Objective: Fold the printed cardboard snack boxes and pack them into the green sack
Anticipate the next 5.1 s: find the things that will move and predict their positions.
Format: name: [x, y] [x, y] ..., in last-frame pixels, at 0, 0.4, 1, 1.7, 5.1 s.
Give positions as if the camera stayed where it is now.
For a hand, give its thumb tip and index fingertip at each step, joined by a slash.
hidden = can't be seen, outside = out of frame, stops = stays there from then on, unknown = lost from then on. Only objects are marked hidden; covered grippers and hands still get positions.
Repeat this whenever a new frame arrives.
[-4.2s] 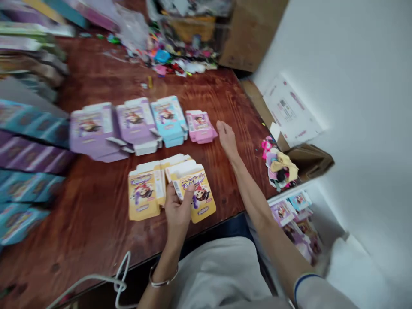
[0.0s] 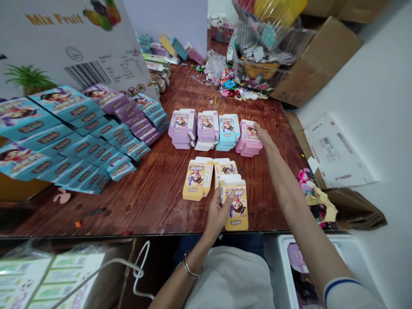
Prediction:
small stack of yellow flat boxes: [235, 204] [234, 202] [232, 181] [260, 199] [259, 196]
left hand: [236, 193]/[231, 188] [233, 189]/[228, 184] [229, 174]/[222, 161] [231, 191]/[229, 182] [316, 268]/[303, 257]
right hand: [254, 122]/[251, 132] [257, 123]/[252, 132] [233, 178]/[233, 169] [263, 192]/[263, 187] unknown

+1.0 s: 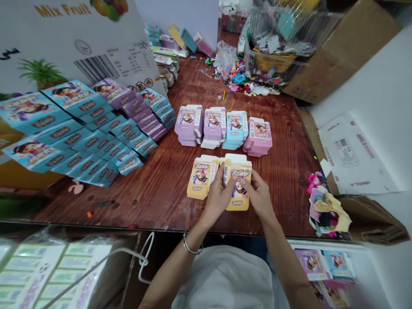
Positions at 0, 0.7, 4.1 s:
small stack of yellow flat boxes: [238, 183] [265, 201] [265, 198]
left hand: [235, 176]/[228, 161] [236, 193]/[235, 183] [321, 277]/[308, 264]
right hand: [239, 181]/[239, 170] [270, 195]/[270, 189] unknown

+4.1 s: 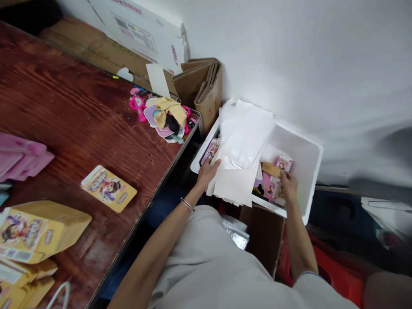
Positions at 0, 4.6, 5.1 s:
left hand: [219, 160]/[214, 161] [210, 165]/[212, 167] [208, 165]/[210, 165]

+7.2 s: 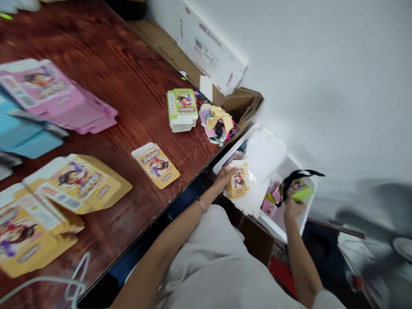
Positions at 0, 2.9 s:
bundle of yellow flat boxes: [238, 180] [280, 214]
thick stack of green flat boxes: [300, 190] [164, 113]
left hand: [239, 169]/[237, 169] [285, 203]/[281, 206]

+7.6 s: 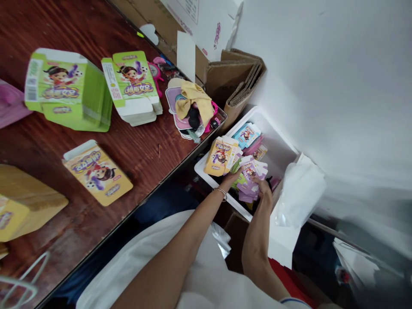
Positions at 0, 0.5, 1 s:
bunch of purple and green flat boxes: [250, 178] [275, 187] [281, 176]
left hand: [236, 162]/[232, 159] [262, 179]/[253, 180] [279, 177]/[272, 162]

